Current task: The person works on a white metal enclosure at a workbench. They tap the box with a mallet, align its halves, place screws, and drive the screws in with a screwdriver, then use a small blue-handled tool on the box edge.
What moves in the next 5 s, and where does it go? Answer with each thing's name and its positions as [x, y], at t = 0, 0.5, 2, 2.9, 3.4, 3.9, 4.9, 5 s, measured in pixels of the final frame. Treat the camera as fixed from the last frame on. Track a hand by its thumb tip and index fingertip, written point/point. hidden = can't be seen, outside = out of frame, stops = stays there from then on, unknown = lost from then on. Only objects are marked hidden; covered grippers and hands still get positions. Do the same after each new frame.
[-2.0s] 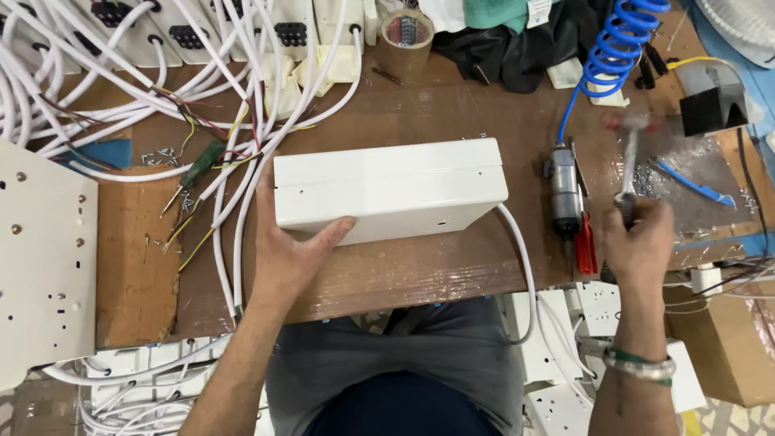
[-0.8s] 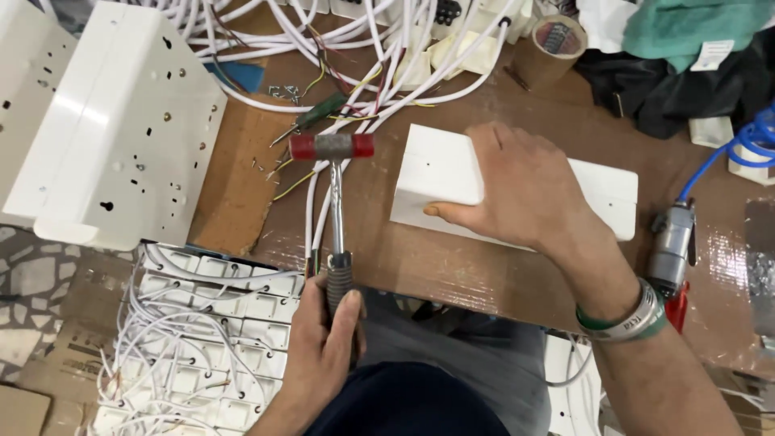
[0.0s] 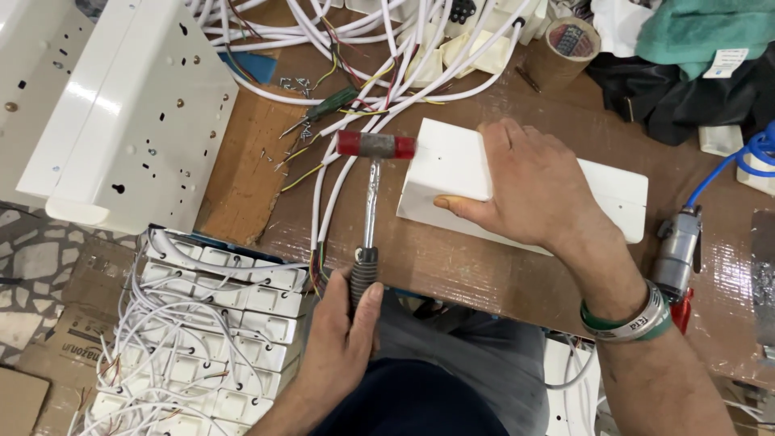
white metal enclosure with cable: [521, 190] [559, 199] [540, 200] [550, 197] [544, 199] [544, 199] [552, 198] [551, 200]
red-tipped mallet: [368, 236] [378, 194] [582, 326] [767, 318] [757, 317] [756, 319] [764, 324] [760, 329]
left hand: [376, 290]/[373, 281] [387, 276]/[381, 261] [556, 256]/[556, 166] [568, 243]/[567, 156] [562, 247]/[555, 159] [564, 245]/[559, 156] [563, 250]/[561, 163] [564, 248]/[563, 166]
right hand: [443, 201]/[496, 148] [440, 261]/[488, 167] [551, 333]/[554, 331] [745, 336]/[753, 328] [739, 340]/[741, 330] [739, 349]/[735, 339] [740, 343]/[734, 337] [740, 346]/[742, 337]

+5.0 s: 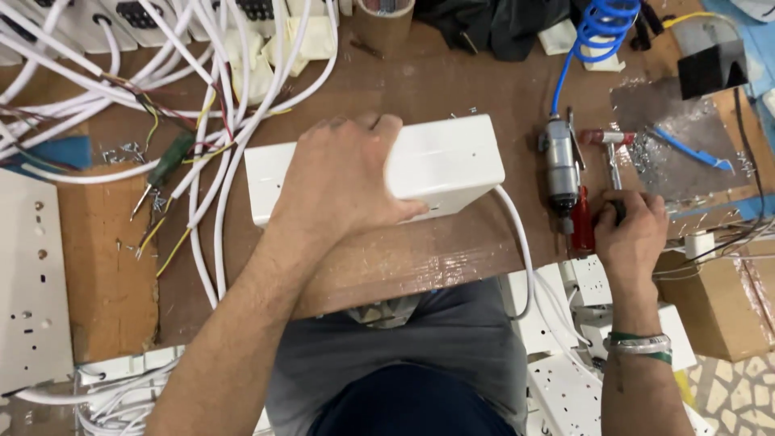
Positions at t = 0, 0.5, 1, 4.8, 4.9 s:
white metal enclosure with cable: [375, 173] [362, 193] [359, 196] [366, 207] [361, 211]
left hand: [419, 206]/[383, 130] [405, 239]/[395, 145] [417, 242]/[390, 146] [420, 250]/[391, 163] [414, 251]/[385, 162]
right hand: [611, 209]/[609, 201] [459, 205]/[482, 139] [474, 181]/[471, 157] [503, 199]/[504, 176] [493, 197]/[495, 178]

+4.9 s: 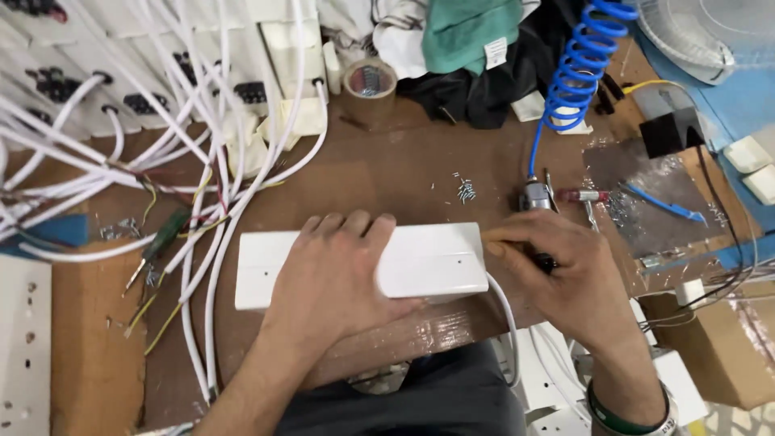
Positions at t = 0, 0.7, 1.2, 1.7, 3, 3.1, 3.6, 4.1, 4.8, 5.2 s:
white metal enclosure with cable: [362, 266] [363, 258] [360, 260] [360, 262] [362, 257] [351, 265] [331, 255] [373, 260] [362, 270] [367, 264]
left hand: [416, 306]/[385, 218] [413, 307]/[383, 221] [415, 309]/[382, 219] [416, 307]/[385, 219] [417, 304]/[385, 218] [420, 303]/[390, 207] [351, 238]/[348, 211] [433, 286]/[426, 250] [424, 308]/[395, 219] [422, 308]/[388, 223]
right hand: [493, 252]/[494, 232] [467, 262]/[464, 250] [469, 262]/[464, 247] [467, 263]/[468, 252] [472, 262]/[465, 247] [485, 275]/[459, 250] [476, 288]/[457, 266] [459, 292]/[455, 277] [464, 280]/[470, 252] [472, 267]/[471, 256]

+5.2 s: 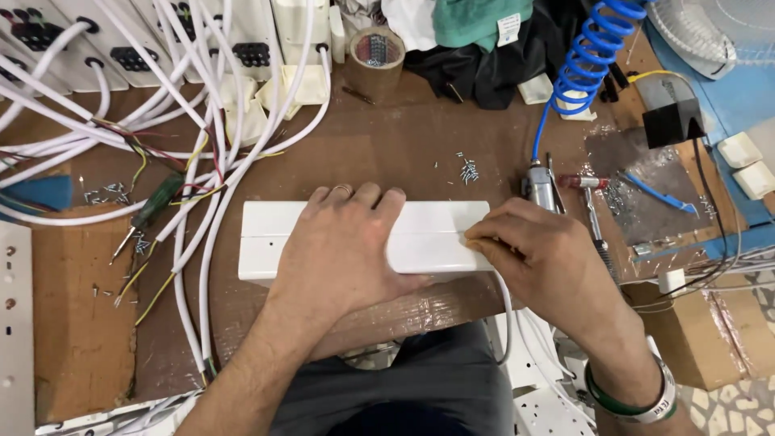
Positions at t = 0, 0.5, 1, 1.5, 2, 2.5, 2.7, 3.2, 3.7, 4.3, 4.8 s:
white metal enclosure with cable: [367, 241] [365, 242] [348, 244] [332, 239] [326, 243] [336, 251] [336, 254] [361, 244] stops
left hand: [422, 287]/[390, 199] [419, 288]/[391, 198] [381, 274]/[364, 200] [345, 241]/[341, 203] [332, 245]/[335, 202] [352, 243]/[344, 222] [409, 291]/[379, 202] [416, 293]/[386, 197] stops
right hand: [476, 246]/[476, 235] [476, 253]/[476, 235] [478, 276]/[464, 249] [457, 262]/[465, 256] [466, 267]/[465, 254] [462, 268]/[470, 261] [467, 271]/[476, 249] [475, 252]/[470, 237] [475, 251]/[471, 238] [468, 247]/[478, 238] [473, 247]/[471, 234]

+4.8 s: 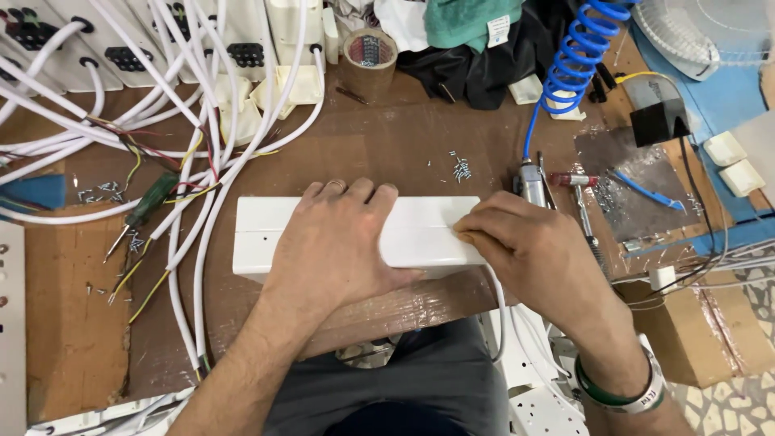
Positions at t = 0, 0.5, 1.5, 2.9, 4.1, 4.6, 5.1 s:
red-handled screwdriver: [547, 183] [547, 183] [547, 183] [547, 183] [547, 183] [546, 222] hidden
left hand: [416, 282]/[383, 194] [416, 280]/[382, 197] [414, 286]/[381, 193] [407, 283]/[379, 195] [416, 274]/[395, 197] [431, 279]/[386, 199] [425, 281]/[388, 193]
right hand: [470, 236]/[467, 224] [464, 237]/[470, 229] [470, 239]/[472, 227] [467, 236]/[464, 225] [520, 226]/[533, 185] [545, 271]/[545, 248] unknown

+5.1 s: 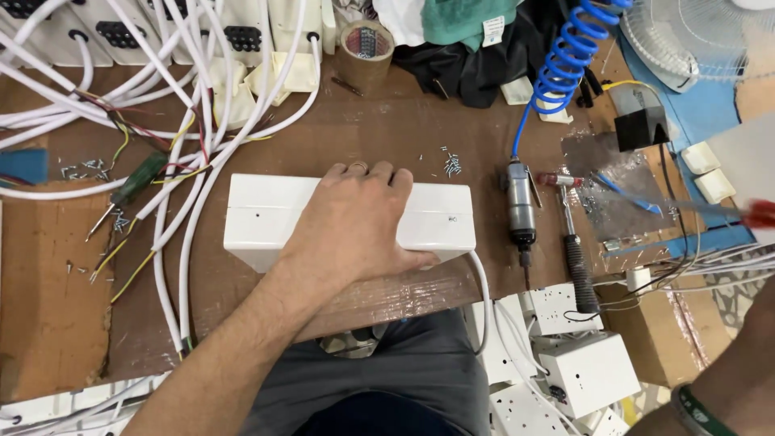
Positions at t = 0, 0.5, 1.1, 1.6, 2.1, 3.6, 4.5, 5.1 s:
red-handled screwdriver: hidden hidden [594, 180] hidden hidden [551, 133] [546, 152] [544, 151]

